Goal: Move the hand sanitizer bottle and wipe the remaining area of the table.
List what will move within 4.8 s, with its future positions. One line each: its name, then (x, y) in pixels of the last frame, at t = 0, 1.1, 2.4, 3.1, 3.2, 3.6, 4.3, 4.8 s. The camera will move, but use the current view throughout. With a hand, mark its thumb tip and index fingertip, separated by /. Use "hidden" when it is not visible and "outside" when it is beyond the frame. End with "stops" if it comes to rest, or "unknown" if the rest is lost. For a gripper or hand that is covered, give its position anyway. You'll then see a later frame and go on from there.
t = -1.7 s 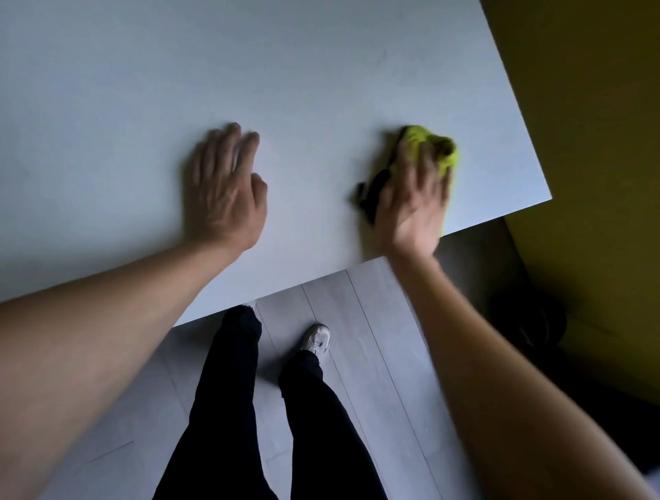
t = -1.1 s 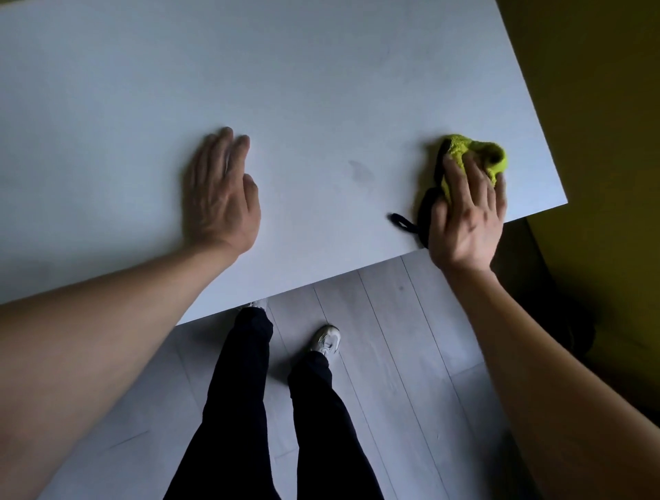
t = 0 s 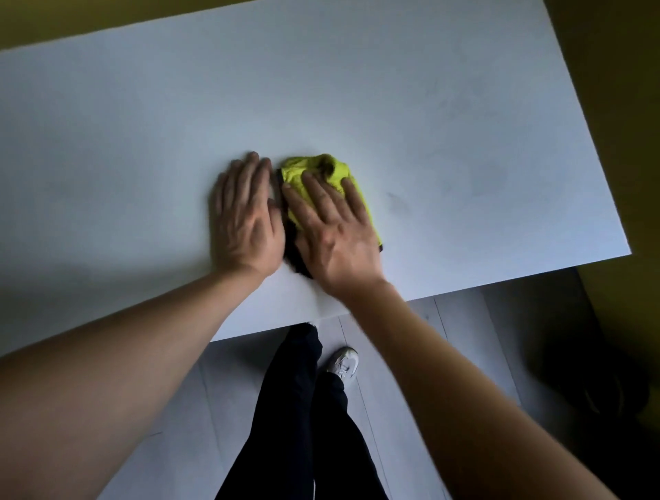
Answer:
yellow cloth with black trim: (324, 206) (426, 114) (441, 17) outside (302, 4) outside (365, 17) outside
left hand: (263, 198)/(258, 160) (255, 135)/(247, 95) (255, 65)/(244, 30) (255, 66)/(242, 33) (254, 69)/(241, 40) (252, 66)/(236, 35) (318, 83)/(320, 46) (376, 107)/(367, 67)
right hand: (299, 224)/(297, 183) (391, 123)/(418, 83) (409, 17)/outside outside (271, 3)/(287, 7) outside (336, 25)/outside outside

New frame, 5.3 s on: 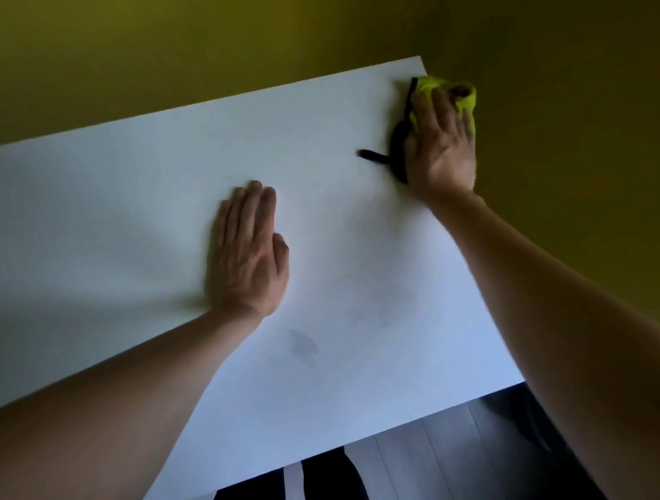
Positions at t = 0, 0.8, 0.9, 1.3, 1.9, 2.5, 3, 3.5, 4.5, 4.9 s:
yellow cloth with black trim: (437, 124) (425, 186) (358, 221) (475, 227) (499, 304) (464, 349) (462, 210) (445, 152) (410, 64) (455, 179)
left hand: (270, 233)/(261, 190) (266, 231)/(259, 189) (264, 229)/(258, 187) (265, 230)/(260, 187) (275, 232)/(273, 191) (312, 242)/(312, 208) (358, 186)/(355, 154) (362, 159)/(361, 123) stops
right hand: (409, 135)/(423, 97) (387, 196)/(407, 159) (327, 240)/(339, 198) (448, 233)/(464, 198) (464, 313)/(485, 272) (429, 359)/(449, 317) (432, 217)/(472, 165) (431, 150)/(460, 126) (405, 61)/(429, 46) (446, 183)/(470, 173)

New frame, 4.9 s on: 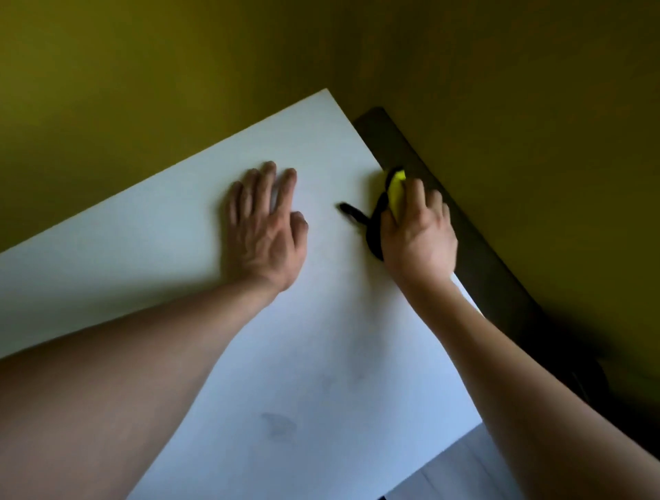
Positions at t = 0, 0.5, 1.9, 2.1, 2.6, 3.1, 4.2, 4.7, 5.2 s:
yellow cloth with black trim: (394, 206) (372, 174) (482, 313) (510, 367) (429, 448) (511, 372) (415, 445) (451, 423) (369, 484)
left hand: (293, 211)/(284, 170) (295, 213)/(286, 171) (323, 288)/(332, 248) (291, 430)/(313, 379) (267, 469)/(286, 408) stops
right hand: (386, 213)/(408, 195) (368, 176)/(387, 155) (478, 318)/(497, 303) (500, 370)/(535, 365) (424, 442)/(461, 442) (511, 371)/(540, 383) (407, 441)/(456, 449) (439, 420)/(486, 431) (363, 479)/(412, 486)

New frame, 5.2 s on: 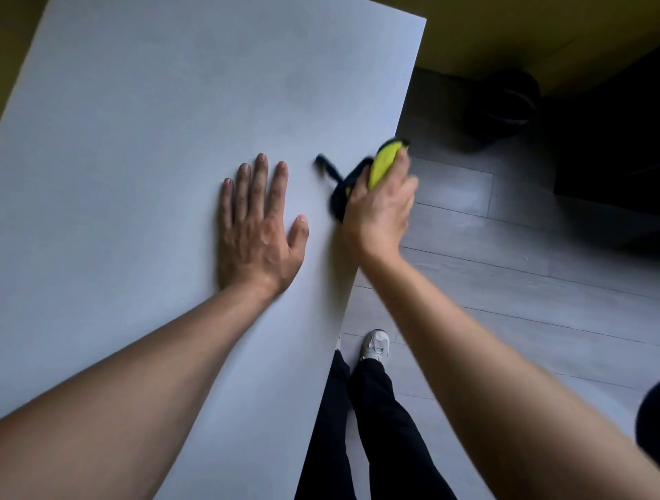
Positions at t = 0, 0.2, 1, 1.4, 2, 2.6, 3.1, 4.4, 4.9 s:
yellow cloth with black trim: (375, 174) (389, 125) (370, 197) (329, 350) (312, 414) (328, 353) (325, 362) outside (296, 451)
left hand: (296, 216)/(274, 164) (294, 214)/(275, 163) (255, 397)/(241, 350) (256, 395)/(241, 348) (249, 398)/(241, 351) (249, 402)/(242, 354) outside outside outside
right hand: (366, 168)/(403, 149) (378, 124)/(416, 108) (358, 202)/(397, 180) (313, 351)/(356, 313) (297, 420)/(336, 374) (313, 360)/(351, 327) (313, 370)/(353, 341) outside (282, 464)/(326, 432)

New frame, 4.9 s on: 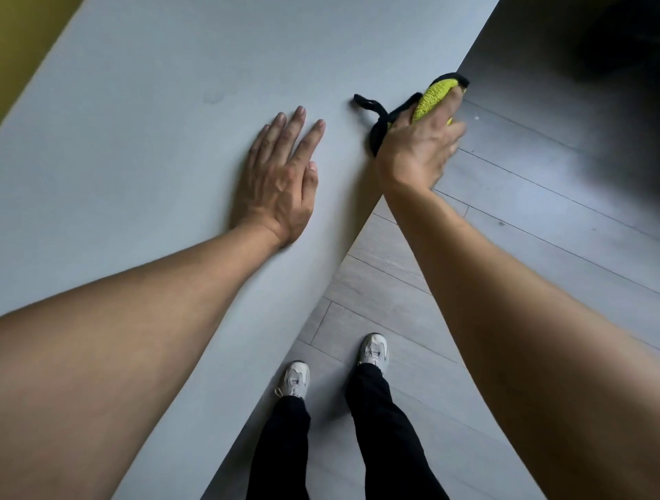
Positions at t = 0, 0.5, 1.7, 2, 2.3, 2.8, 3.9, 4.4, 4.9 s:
yellow cloth with black trim: (425, 107) (305, 309) (327, 276) (348, 238) (321, 282) outside (216, 424) (144, 472) (144, 405)
left hand: (309, 160)/(314, 121) (241, 269)/(252, 230) (169, 365)/(176, 319) (168, 365)/(176, 319) (162, 372)/(176, 325) (101, 492)/(112, 446) outside/(81, 465) outside/(69, 497) outside
right hand: (413, 108)/(461, 92) (289, 308)/(342, 282) (313, 275)/(359, 263) (336, 243)/(382, 231) (308, 288)/(355, 272) outside/(218, 488) (199, 431)/(245, 413) (131, 482)/(133, 432) (152, 435)/(112, 393)

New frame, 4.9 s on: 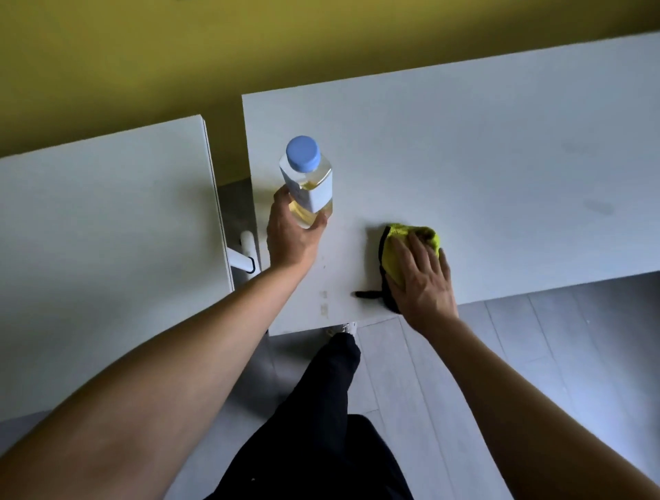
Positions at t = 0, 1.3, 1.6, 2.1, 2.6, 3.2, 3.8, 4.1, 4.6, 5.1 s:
yellow cloth with black trim: (407, 260) (397, 247) (350, 278) (274, 327) (272, 303) (267, 269) (262, 229) (252, 185) (243, 157) (245, 143)
clear bottle with blue cap and yellow liquid: (307, 186) (381, 205) stops
left hand: (328, 214)/(293, 192) (309, 309)/(323, 315) (317, 347)/(327, 354) (340, 357)/(313, 367) (359, 349)/(322, 362) (331, 318)/(301, 303) (332, 313)/(302, 302) (330, 310)/(301, 302) (332, 311)/(303, 302) (292, 193)/(272, 181)
right hand: (389, 277)/(399, 239) (414, 274)/(385, 246) (366, 297)/(334, 285) (288, 332)/(251, 343) (272, 305)/(248, 327) (270, 278)/(247, 293) (260, 235)/(240, 243) (253, 195)/(235, 197) (241, 167)/(231, 161) (234, 146)/(226, 133)

